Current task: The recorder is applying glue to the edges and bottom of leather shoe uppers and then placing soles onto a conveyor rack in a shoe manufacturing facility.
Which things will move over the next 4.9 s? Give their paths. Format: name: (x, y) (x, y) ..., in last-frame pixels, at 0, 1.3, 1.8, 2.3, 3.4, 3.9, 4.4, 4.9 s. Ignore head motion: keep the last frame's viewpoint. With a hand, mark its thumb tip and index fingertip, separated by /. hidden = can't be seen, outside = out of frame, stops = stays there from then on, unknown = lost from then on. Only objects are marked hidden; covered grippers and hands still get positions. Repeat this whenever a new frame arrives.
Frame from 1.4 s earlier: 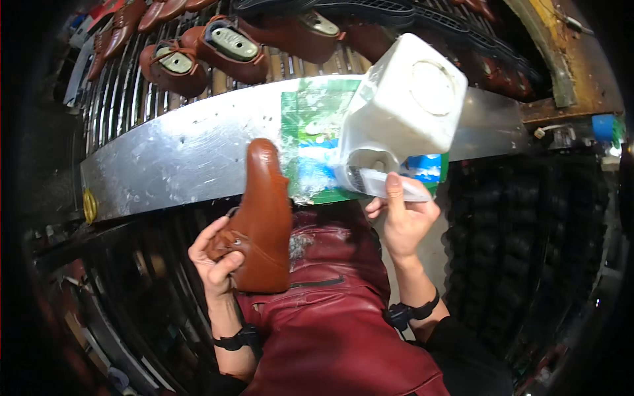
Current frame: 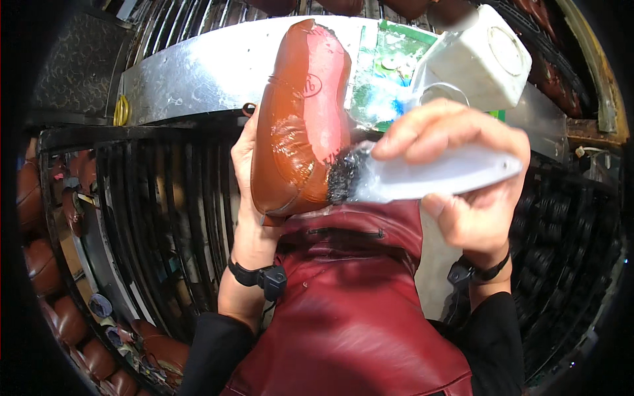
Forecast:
white-handled glue brush: (426, 172) (428, 89) (434, 112) (455, 119) (369, 216) (399, 190) (433, 74) (462, 114)
brown leather shoe upper: (300, 124) (229, 1) stops
brown leather shoe upper: hidden hidden (174, 354) (203, 172) (293, 146) (303, 145) (303, 70) (272, 46)
left hand: (270, 114)/(284, 102) (215, 68)/(191, 69) (162, 363)/(156, 351) (204, 177)/(204, 151) (285, 139)/(282, 120) (297, 130)/(288, 91) (289, 84)/(285, 21) (253, 98)/(238, 56)
right hand: (422, 207)/(411, 157) (455, 88)/(438, 81) (458, 108)/(446, 106) (461, 117)/(452, 115) (360, 223)/(361, 215) (405, 197)/(395, 183) (437, 117)/(428, 69) (466, 110)/(459, 109)

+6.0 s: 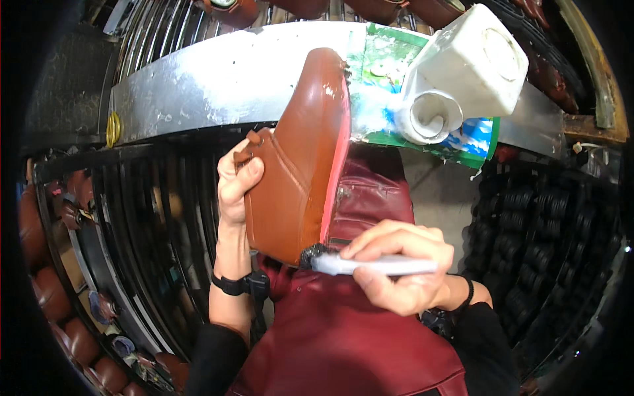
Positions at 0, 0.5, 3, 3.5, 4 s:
white-handled glue brush: (369, 263) (397, 234) (435, 136) (363, 152) (343, 97)
brown leather shoe upper: (299, 163) (288, 143) (212, 10) stops
brown leather shoe upper: hidden hidden (187, 257) (285, 170) (281, 173)
left hand: (257, 158)/(272, 132) (245, 127)/(270, 116) (160, 249)/(172, 229) (278, 175)/(275, 169) (277, 173)/(273, 165)
right hand: (360, 264)/(365, 254) (388, 255)/(387, 227) (439, 133)/(443, 130) (373, 142)/(363, 141) (343, 90)/(336, 98)

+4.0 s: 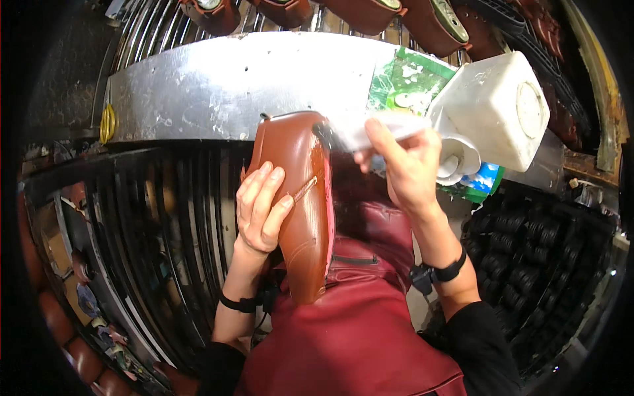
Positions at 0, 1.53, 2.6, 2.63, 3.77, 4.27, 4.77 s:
white-handled glue brush: (371, 132) (454, 143) (422, 242) (415, 251) (443, 184) (400, 144) (407, 137)
brown leather shoe upper: (295, 201) (302, 79) (320, 198) (317, 195) (307, 159) (191, 66) (172, 17)
left hand: (290, 199)/(287, 194) (289, 130)/(278, 55) (281, 219)/(297, 174) (279, 214)/(297, 171) (285, 168)/(300, 148) (152, 60)/(152, 53) (187, 2)/(140, 20)
right hand: (372, 125)/(363, 130) (442, 172)/(446, 133) (434, 235)/(424, 235) (423, 250)/(414, 247) (440, 187)/(432, 160) (424, 139)/(404, 139) (445, 130)/(428, 133)

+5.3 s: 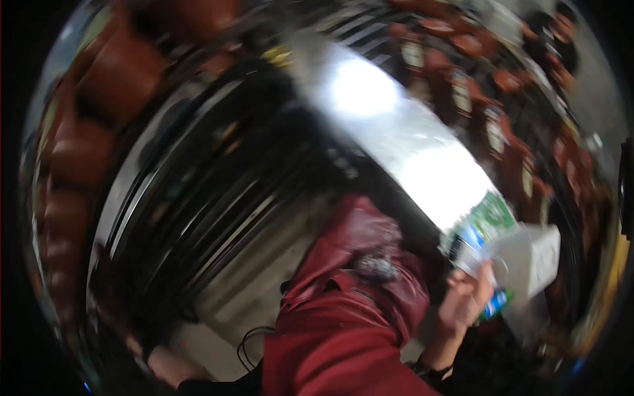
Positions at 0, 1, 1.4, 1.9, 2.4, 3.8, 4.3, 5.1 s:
white-handled glue brush: (469, 257) (489, 285) (453, 250) (462, 240) (454, 299) (487, 288) (478, 291) (457, 319)
brown leather shoe upper: (111, 292) (359, 197) (353, 226) (363, 227) (374, 216) (364, 217) (367, 237) (383, 205)
left hand: (108, 256)/(99, 237) (457, 225)/(449, 215) (388, 226)/(397, 223) (394, 226)/(404, 221) (408, 227)/(427, 208) (388, 228)/(397, 199) (399, 238)/(414, 217) (417, 191)/(428, 192)
right hand: (495, 268)/(486, 262) (496, 287)/(488, 284) (463, 247)/(460, 241) (466, 235)/(461, 234) (447, 308)/(449, 299) (496, 286)/(487, 285) (486, 292)/(479, 290) (445, 323)/(460, 311)

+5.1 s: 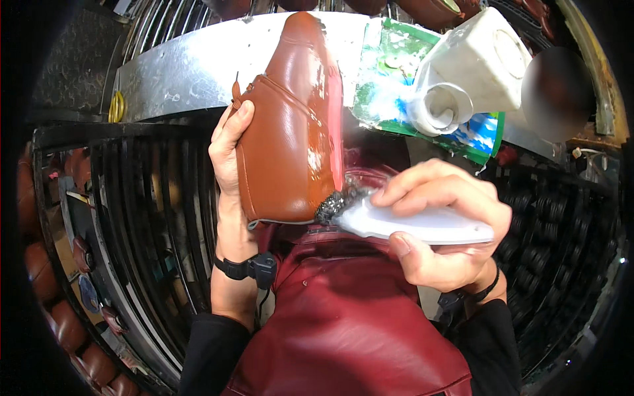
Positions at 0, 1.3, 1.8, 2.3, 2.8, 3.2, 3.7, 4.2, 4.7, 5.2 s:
white-handled glue brush: (406, 220) (415, 85) (442, 102) (484, 137) (448, 125) (356, 116) (360, 90) (394, 225) (434, 203) (387, 75)
brown leather shoe upper: (290, 129) (188, 11) outside stops
brown leather shoe upper: hidden hidden hidden (43, 157) (235, 177) (289, 138) (289, 134) (297, 151) (307, 129) (265, 25)
left hand: (247, 104)/(271, 90) outside unknown
right hand: (391, 236)/(400, 207) (440, 79)/(422, 79) (472, 98)/(451, 94) (497, 140)/(490, 135) (466, 121)/(455, 122) (363, 108)/(357, 104) (356, 87)/(352, 88) (390, 237)/(383, 219) (422, 233)/(424, 195) (379, 76)/(377, 69)

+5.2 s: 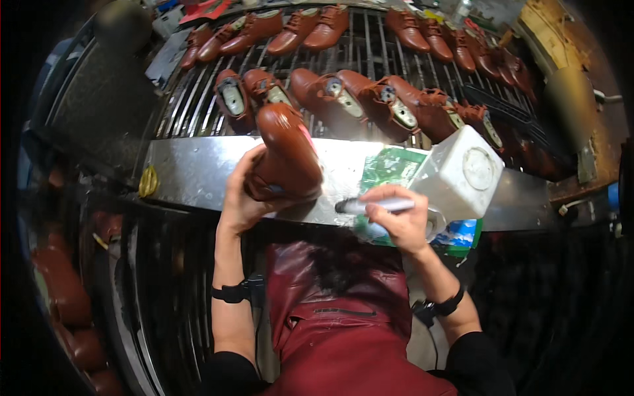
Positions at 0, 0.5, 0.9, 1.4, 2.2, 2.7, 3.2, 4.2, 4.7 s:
white-handled glue brush: (374, 205) (429, 232) (409, 233) (372, 315) (393, 199) (388, 218) (397, 217) (441, 238) (427, 238)
brown leather shoe upper: (285, 156) (312, 234) (322, 262) (310, 243) (312, 231) (212, 138) (199, 102) (223, 107) (223, 107)
brown leather shoe upper: hidden hidden hidden hidden hidden hidden hidden (79, 284) (303, 261)
left hand: (288, 202)/(273, 150) (294, 264)/(288, 228) (295, 283)/(302, 246) (286, 238)/(295, 219) (291, 228)/(301, 213) (189, 129)/(187, 123) (208, 82)/(168, 84) (79, 300)/(68, 278) (294, 260)/(291, 250)
right hand: (368, 207)/(367, 199) (437, 225)/(430, 228) (424, 220)/(414, 226) (373, 311)/(374, 307) (391, 199)/(387, 189) (403, 210)/(395, 219) (416, 207)/(408, 219) (445, 235)/(445, 227) (446, 229)/(432, 233)

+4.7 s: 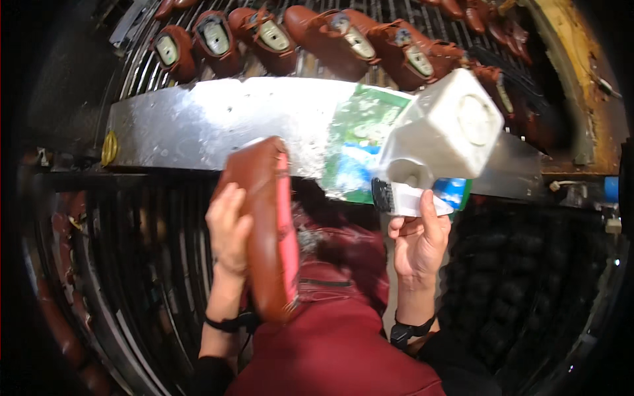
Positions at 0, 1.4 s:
white-handled glue brush: (409, 200) (343, 216)
left hand: (253, 224)/(247, 213) (266, 210)/(256, 189)
right hand: (433, 191)/(415, 194) (355, 205)/(343, 208)

